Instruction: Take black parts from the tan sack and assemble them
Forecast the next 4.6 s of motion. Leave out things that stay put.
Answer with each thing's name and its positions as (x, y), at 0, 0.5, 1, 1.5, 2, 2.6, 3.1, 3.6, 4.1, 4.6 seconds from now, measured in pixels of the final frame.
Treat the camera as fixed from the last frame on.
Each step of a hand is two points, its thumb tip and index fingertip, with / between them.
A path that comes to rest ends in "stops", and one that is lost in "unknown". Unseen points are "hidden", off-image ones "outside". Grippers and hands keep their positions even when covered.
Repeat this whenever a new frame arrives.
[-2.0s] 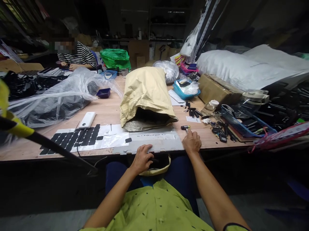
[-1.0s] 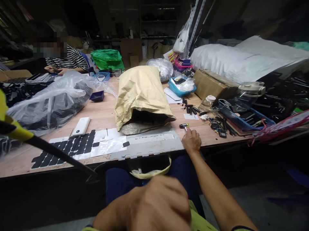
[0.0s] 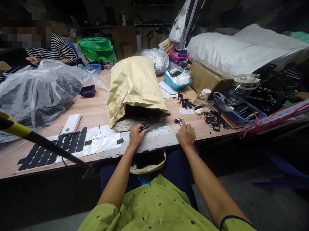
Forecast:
small hammer: (181, 123) (180, 124) (164, 134) (158, 137) (183, 125) (182, 123) (181, 123) (181, 123) (178, 125) (163, 134)
black plastic part: (144, 128) (155, 133) (155, 134) (154, 133) (156, 135) hidden hidden hidden hidden hidden
left hand: (144, 130)/(144, 128) (152, 135)/(153, 133) (153, 136)/(154, 133) (153, 136)/(154, 133) (154, 137)/(154, 134) (142, 164)/(145, 160) (138, 118)/(138, 118) (149, 133)/(150, 131) (151, 135)/(153, 132) (152, 135)/(154, 132)
right hand: (181, 128)/(182, 124) (182, 129)/(180, 124) (165, 139)/(161, 133) (160, 141)/(156, 136) (185, 129)/(182, 124) (183, 128)/(181, 123) (182, 128)/(181, 124) (182, 128)/(181, 123) (179, 130)/(176, 124) (165, 138)/(161, 134)

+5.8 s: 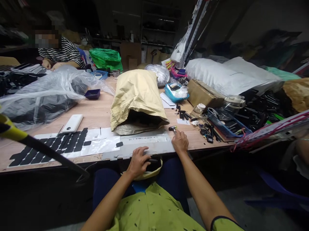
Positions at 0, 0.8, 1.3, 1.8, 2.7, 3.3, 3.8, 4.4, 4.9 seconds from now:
small hammer: (174, 131) (174, 132) (174, 131) (175, 132) (170, 136) (159, 141) (175, 135) (176, 131) (177, 132)
black plastic part: hidden hidden hidden hidden (153, 139) (153, 140) (154, 140) (149, 159) hidden
left hand: (147, 160)/(149, 158) (142, 119)/(143, 120) (140, 118)/(139, 117) (138, 121)/(138, 120) (152, 141)/(152, 139) (152, 141)/(153, 139) (152, 142)/(153, 139) (145, 162)/(146, 158) (143, 128)/(145, 126)
right hand: (176, 135)/(175, 131) (176, 136)/(176, 132) (176, 136)/(176, 132) (176, 136)/(176, 132) (172, 140)/(169, 135) (161, 145)/(157, 141) (176, 139)/(173, 135) (177, 136)/(176, 133) (178, 136)/(177, 133)

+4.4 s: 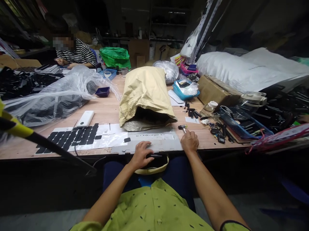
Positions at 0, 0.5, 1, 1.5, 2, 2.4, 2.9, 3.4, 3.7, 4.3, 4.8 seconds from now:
small hammer: (184, 130) (185, 130) (184, 131) (184, 130) (169, 138) (166, 138) (182, 133) (183, 131) (183, 132) (182, 131) (179, 133)
black plastic part: hidden hidden hidden (158, 136) (159, 136) (159, 136) (160, 136) (155, 159) hidden hidden hidden
black plastic part: hidden hidden hidden hidden hidden hidden hidden hidden hidden (152, 130) (159, 136)
left hand: (151, 158)/(153, 154) (150, 125)/(152, 123) unknown
right hand: (185, 134)/(184, 131) (185, 135)/(185, 131) (185, 135)/(184, 131) (185, 134)/(184, 131) (170, 142)/(166, 137) (167, 142)/(163, 137) (183, 137)/(181, 133) (185, 136)/(183, 132) (185, 136)/(183, 132) (184, 136)/(183, 132) (180, 138)/(178, 133)

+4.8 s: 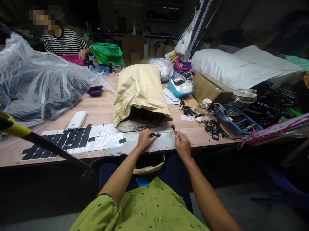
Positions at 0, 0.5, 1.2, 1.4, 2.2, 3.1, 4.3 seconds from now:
small hammer: (175, 132) (163, 136) (180, 130) (180, 128) (179, 128) (179, 128) (161, 139)
left hand: (155, 137)/(155, 135) (155, 137)/(156, 135) (156, 138)/(156, 135) (156, 140)/(156, 138) (136, 123)/(135, 120) (154, 137)/(154, 135) (155, 137)/(156, 134)
right hand: (176, 136)/(173, 131) (165, 141)/(161, 136) (181, 134)/(179, 129) (181, 133)/(180, 129) (181, 133)/(180, 129) (181, 133)/(180, 128) (163, 142)/(159, 137)

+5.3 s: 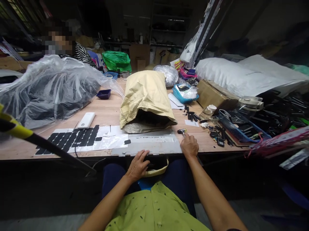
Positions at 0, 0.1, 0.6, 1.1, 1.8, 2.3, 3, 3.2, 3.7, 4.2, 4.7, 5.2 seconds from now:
small hammer: (183, 134) (183, 134) (183, 134) (183, 134) (183, 134) (168, 141) (175, 139) (187, 135) stops
black plastic part: hidden hidden hidden (137, 124) (160, 139) (160, 139) (161, 140) (161, 140) (155, 158) hidden hidden hidden
left hand: (147, 166)/(150, 164) (147, 167)/(151, 163) (140, 120)/(141, 119) (138, 126)/(138, 125) (158, 141)/(159, 138) (159, 142)/(160, 139) (159, 142)/(160, 139) (159, 143)/(160, 139) (153, 160)/(155, 157) (145, 130)/(147, 128) (143, 120)/(142, 119) (156, 140)/(158, 138)
right hand: (185, 139)/(184, 134) (185, 139)/(184, 134) (184, 139)/(184, 134) (184, 139)/(184, 134) (183, 140)/(182, 134) (169, 145)/(165, 139) (177, 143)/(174, 138) (187, 141)/(185, 135) stops

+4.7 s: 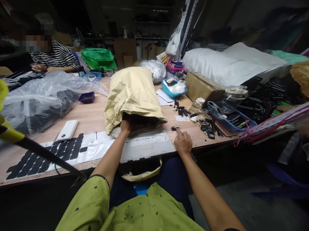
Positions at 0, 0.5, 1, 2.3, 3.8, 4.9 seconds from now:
small hammer: (177, 130) (177, 130) (177, 131) (172, 134) (177, 130) (162, 140)
left hand: (132, 122)/(131, 120) (147, 142)/(150, 139) (149, 142)/(150, 138) (150, 143)/(152, 139) (135, 116)/(135, 118) (149, 141)/(151, 139)
right hand: (178, 136)/(177, 131) (178, 136)/(177, 131) (178, 136)/(175, 131) (174, 139)/(172, 134) (178, 135)/(177, 131) (164, 144)/(161, 139)

